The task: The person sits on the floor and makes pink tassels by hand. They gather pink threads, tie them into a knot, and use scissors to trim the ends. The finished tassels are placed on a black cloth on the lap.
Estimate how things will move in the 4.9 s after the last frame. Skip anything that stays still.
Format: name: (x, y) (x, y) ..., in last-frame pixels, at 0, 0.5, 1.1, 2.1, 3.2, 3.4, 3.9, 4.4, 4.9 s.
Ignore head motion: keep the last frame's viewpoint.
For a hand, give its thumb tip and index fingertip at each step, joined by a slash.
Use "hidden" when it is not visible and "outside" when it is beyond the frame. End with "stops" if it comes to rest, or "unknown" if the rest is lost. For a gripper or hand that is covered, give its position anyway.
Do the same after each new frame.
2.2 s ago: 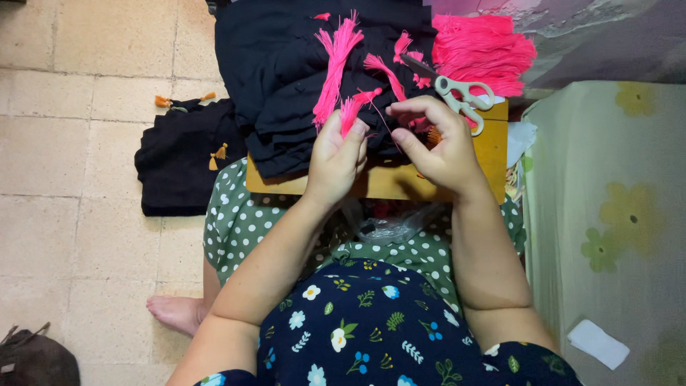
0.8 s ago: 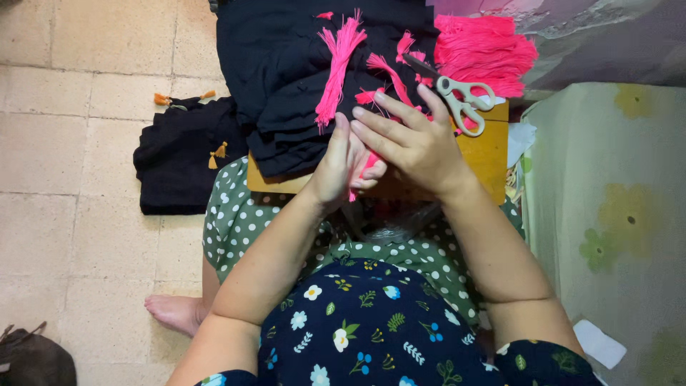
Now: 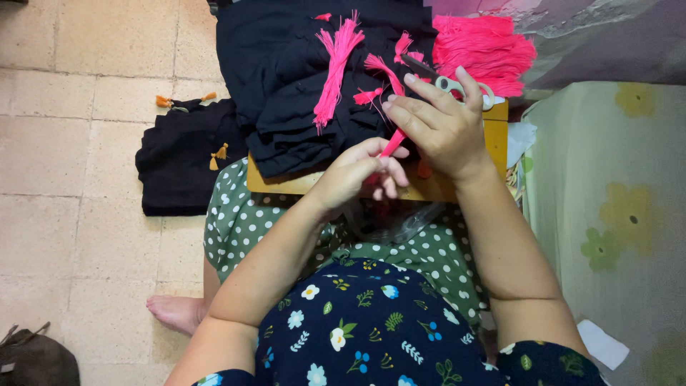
small pink thread bundle (tassel): (393, 144) (385, 146) (379, 138) (382, 130) (385, 134) (382, 137) (383, 139) stops
left hand: (388, 163)/(405, 157) (385, 142)/(390, 160) (378, 139)/(382, 159) (376, 136)/(373, 93) (383, 145)/(387, 154) (379, 142)/(382, 156) (386, 144)/(384, 155) (344, 93)/(313, 78) (316, 116)/(314, 100)
right hand: (396, 108)/(387, 108) (389, 145)/(369, 111) (383, 137)/(378, 120) (380, 124)/(375, 120) (380, 131)/(384, 127) (402, 132)/(389, 121) (384, 137)/(381, 131) (396, 126)/(396, 129) (399, 129)/(399, 131)

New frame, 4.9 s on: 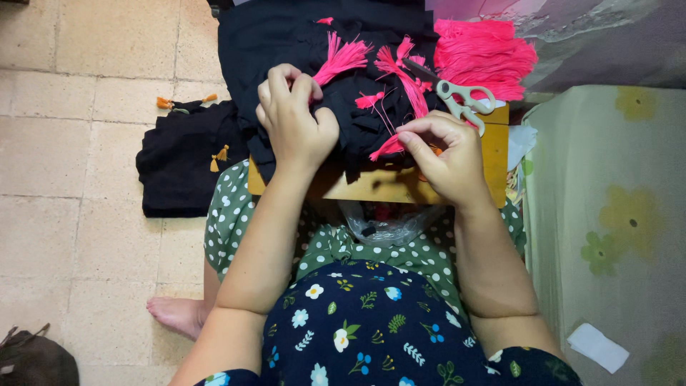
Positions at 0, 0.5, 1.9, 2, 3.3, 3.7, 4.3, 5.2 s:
small pink thread bundle (tassel): (387, 147) (403, 145) (372, 149) (370, 149) (382, 149) (383, 154) (371, 157) (374, 163)
left hand: (317, 119)/(315, 103) (335, 113)/(327, 117) (378, 152)/(366, 155) (377, 149)/(366, 139) (379, 158)/(382, 150) (379, 157)/(381, 154) (364, 139)/(383, 154) (383, 164)/(381, 167)
right hand: (400, 133)/(400, 135) (418, 130)/(415, 128) (411, 131)/(374, 144) (412, 133)/(373, 141) (388, 149)/(389, 138) (388, 157)/(382, 146) (377, 158)/(374, 157) (387, 160)/(385, 162)

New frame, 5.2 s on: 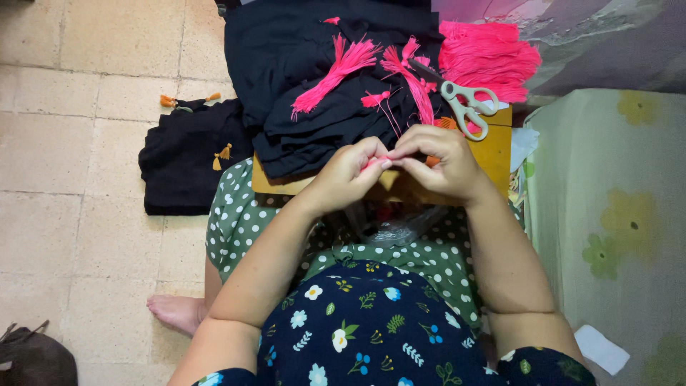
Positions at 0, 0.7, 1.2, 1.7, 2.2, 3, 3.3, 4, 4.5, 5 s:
small pink thread bundle (tassel): (378, 161) (351, 144) (350, 145) (348, 142) (358, 125) (374, 136) (374, 132) (370, 141) stops
single pink tying thread: (393, 118) (393, 118) (394, 123) (395, 116) (382, 107) (386, 106) (389, 108) (391, 110) (390, 116) (387, 109)
left hand: (387, 163)/(386, 166) (365, 141)/(369, 147) (365, 142)/(369, 151) (361, 138)/(368, 144) (361, 124)/(368, 127) (377, 138)/(385, 143) (373, 134)/(382, 140) (382, 140)/(382, 143) (379, 127)/(383, 135) (384, 135)/(385, 138)
right hand: (392, 159)/(390, 161) (414, 132)/(415, 132) (408, 152)/(408, 146) (416, 133)/(412, 130) (391, 125)/(380, 128) (391, 122)/(377, 125) (397, 127)/(383, 127) (392, 137)/(377, 139) (387, 141)/(379, 153) (407, 123)/(393, 123)

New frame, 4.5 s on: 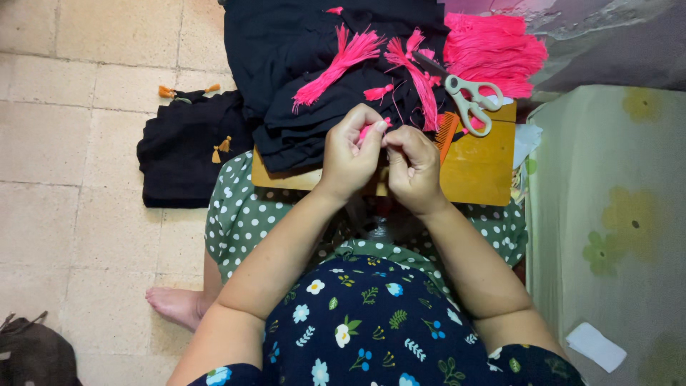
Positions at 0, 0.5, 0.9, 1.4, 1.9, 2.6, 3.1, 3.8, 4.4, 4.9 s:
small pink thread bundle (tassel): (370, 130) (369, 133) (368, 131) (376, 137) (389, 134) (370, 127) (370, 125) (375, 123) (367, 127) (372, 121)
left hand: (382, 123)/(386, 131) (387, 131)/(388, 134) (382, 128)/(387, 133) (386, 137)/(390, 144) (388, 133)/(388, 138) (377, 122)/(380, 128) (375, 136)/(369, 115) (377, 131)/(371, 129) (379, 141)/(362, 128) (370, 116)/(377, 119)
right hand: (390, 137)/(381, 149) (411, 119)/(397, 119) (420, 107)/(405, 98) (394, 125)/(392, 125) (389, 127)/(383, 128) (390, 122)/(385, 122) (391, 111)/(389, 116) (387, 115)/(386, 118) (386, 115)/(383, 119) (384, 116)/(381, 121)

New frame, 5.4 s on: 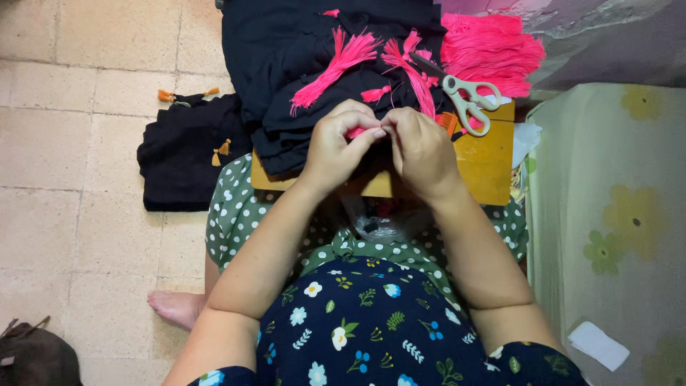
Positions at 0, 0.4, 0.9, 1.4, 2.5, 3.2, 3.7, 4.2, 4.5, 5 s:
small pink thread bundle (tassel): (358, 132) (361, 133) (356, 135) (368, 139) (366, 145) (372, 152) (371, 144) (371, 141) stops
single pink tying thread: (390, 103) (390, 102) (391, 104) (393, 105) (389, 110) (375, 133) (389, 107) stops
left hand: (385, 131)/(383, 127) (378, 133)/(379, 135) (379, 137)/(372, 140) (379, 134)/(378, 142) (361, 127)/(357, 140) (361, 125)/(359, 129) (377, 128)/(378, 124) (367, 128)/(370, 128) (365, 127)/(366, 129) (365, 126)/(364, 131)
right hand: (388, 123)/(389, 123) (382, 129)/(378, 128) (381, 138)/(383, 141) (389, 131)/(382, 134) (389, 128)/(391, 134) (380, 136)/(384, 141) (386, 125)/(383, 130) (373, 127)/(371, 126) (372, 134)/(374, 132) (373, 125)/(372, 130)

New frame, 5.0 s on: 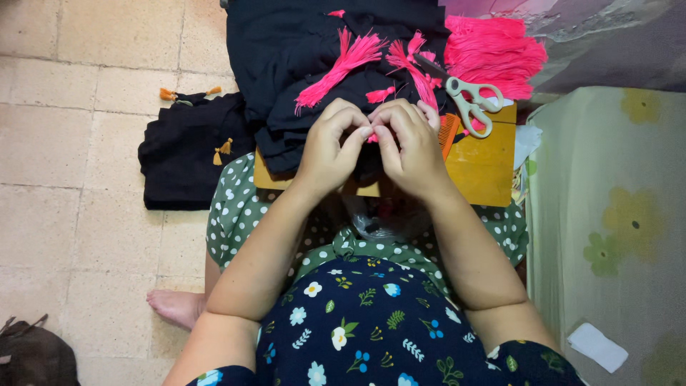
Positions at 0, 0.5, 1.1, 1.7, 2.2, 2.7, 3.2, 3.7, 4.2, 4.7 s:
small pink thread bundle (tassel): (372, 137) (377, 136) (382, 113) (375, 112) (371, 107) (397, 103) (397, 130) (392, 127) (390, 130) (394, 123)
single pink tying thread: (392, 108) (392, 107) (377, 104) (388, 118) (379, 120) (376, 123) (378, 129) (381, 135) hidden hidden
left hand: (370, 125)/(368, 130) (370, 127)/(369, 132) (363, 111)/(370, 97) (361, 120)/(364, 122) (366, 127)/(349, 115) (378, 127)/(377, 114) (369, 151)/(370, 124) (370, 142)/(382, 125) (379, 132)/(377, 122) (378, 129)/(378, 121)
right hand: (377, 124)/(376, 129) (381, 125)/(381, 130) (395, 86)/(395, 93) (399, 91)/(389, 92) (390, 98)/(380, 103) (401, 101)/(396, 97) (387, 138)/(390, 132) (403, 114)/(417, 142) (386, 127)/(384, 124) (388, 141)/(385, 109)

